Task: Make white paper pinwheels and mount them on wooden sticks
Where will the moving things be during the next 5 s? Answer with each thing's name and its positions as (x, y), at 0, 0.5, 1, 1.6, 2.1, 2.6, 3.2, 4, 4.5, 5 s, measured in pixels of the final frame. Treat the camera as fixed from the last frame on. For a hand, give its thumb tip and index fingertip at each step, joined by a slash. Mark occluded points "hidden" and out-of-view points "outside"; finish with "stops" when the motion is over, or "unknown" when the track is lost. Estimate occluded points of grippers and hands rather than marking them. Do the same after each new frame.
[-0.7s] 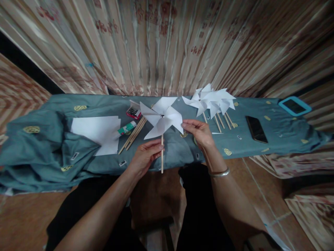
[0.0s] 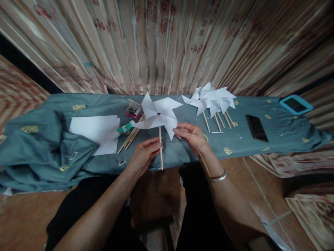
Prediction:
right hand: (172, 131)/(175, 127) (167, 135)/(170, 130) (164, 136)/(165, 133) (180, 125)/(180, 126) (188, 119)/(189, 116) (184, 123)/(186, 120) (180, 127)/(182, 125) (171, 132)/(173, 135) (165, 135)/(167, 138) (159, 138)/(165, 142)

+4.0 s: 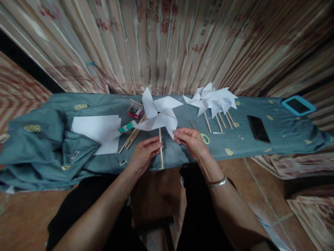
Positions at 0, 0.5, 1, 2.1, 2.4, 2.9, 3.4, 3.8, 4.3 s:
white paper pinwheel on a wooden stick: (159, 114) (159, 113) (160, 113) (189, 102) (196, 102) stops
green and white glue stick: (125, 128) (125, 128) (125, 128) (125, 128) (125, 128) (125, 128) (121, 124) (126, 121) (126, 121)
left hand: (165, 143)/(161, 138) (165, 143)/(162, 138) (166, 144)/(162, 139) (149, 138)/(147, 133) (110, 144)/(113, 140) (110, 152)/(116, 150) (102, 145)/(107, 144) (107, 148)/(112, 145) (100, 150)/(106, 139)
right hand: (172, 132)/(174, 135) (166, 135)/(168, 138) (160, 138)/(166, 142) (189, 132)/(190, 134) (198, 125)/(199, 123) (188, 125)/(186, 124) (126, 126)/(127, 124) (123, 140)/(123, 138) (122, 155)/(114, 147)

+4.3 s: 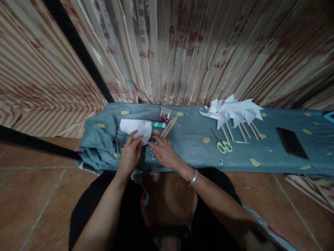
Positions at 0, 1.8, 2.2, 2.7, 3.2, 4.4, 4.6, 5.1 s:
square white paper sheet: (137, 129) (139, 130) (138, 131) (139, 131) (139, 131) (179, 133) (179, 129) (195, 133)
left hand: (140, 144)/(144, 136) (144, 150)/(142, 144) (145, 151)/(145, 147) (141, 147)/(143, 147) (141, 145)/(142, 145) (186, 140)/(189, 141) (184, 133)/(185, 133) (196, 140)/(198, 138)
right hand: (154, 150)/(148, 143) outside (182, 199)/(176, 192) (172, 161)/(167, 155) unknown

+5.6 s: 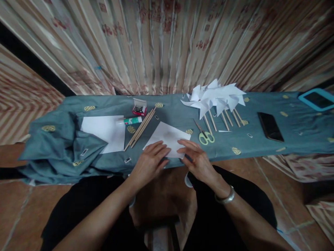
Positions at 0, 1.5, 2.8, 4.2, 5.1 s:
square white paper sheet: (167, 139) (161, 134) (165, 135) (163, 135) (166, 134)
left hand: (168, 160)/(171, 151) (163, 157)/(164, 142) (165, 158)/(163, 143) unknown
right hand: (183, 155)/(177, 154) (167, 126)/(166, 126) (174, 135)/(181, 123) (184, 133)/(186, 125) (185, 135)/(185, 136)

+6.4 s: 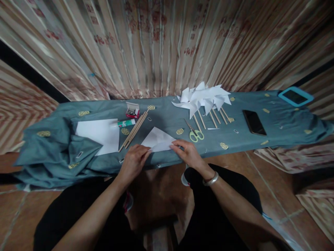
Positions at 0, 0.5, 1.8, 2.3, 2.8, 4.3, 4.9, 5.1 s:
left hand: (151, 152)/(153, 151) (150, 149)/(153, 138) (160, 160)/(159, 145) (159, 161)/(158, 146) (143, 173)/(143, 155) (136, 151)/(129, 138) (160, 150)/(156, 149) (157, 142)/(152, 140)
right hand: (170, 146)/(170, 148) (166, 136)/(168, 140) (163, 138)/(167, 132) (170, 142)/(175, 130) (179, 141)/(179, 132) (173, 142)/(172, 141) (185, 137)/(181, 134) (197, 130)/(191, 127)

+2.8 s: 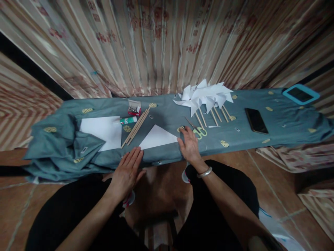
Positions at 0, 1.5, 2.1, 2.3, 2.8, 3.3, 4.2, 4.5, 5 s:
square white paper sheet: (158, 139) (157, 134) (163, 138) (161, 134) (161, 118) (162, 113) (159, 109) (164, 112) (163, 108)
scissors with light green handles: (197, 130) (197, 130) (197, 130) (192, 128) (191, 130) (185, 134) (182, 136) (183, 141) (178, 143)
left hand: (144, 169)/(144, 151) (137, 147)/(131, 135) (160, 147)/(156, 145) (157, 139)/(153, 137) (161, 129)/(156, 124) (164, 124)/(159, 120) (162, 123)/(157, 118) stops
right hand: (179, 138)/(180, 129) (173, 139)/(173, 138) (185, 134)/(181, 131) (197, 127)/(192, 124) (200, 133)/(198, 134) (193, 137)/(190, 132) (190, 139)/(185, 135) (184, 138)/(180, 137) (178, 139)/(174, 139)

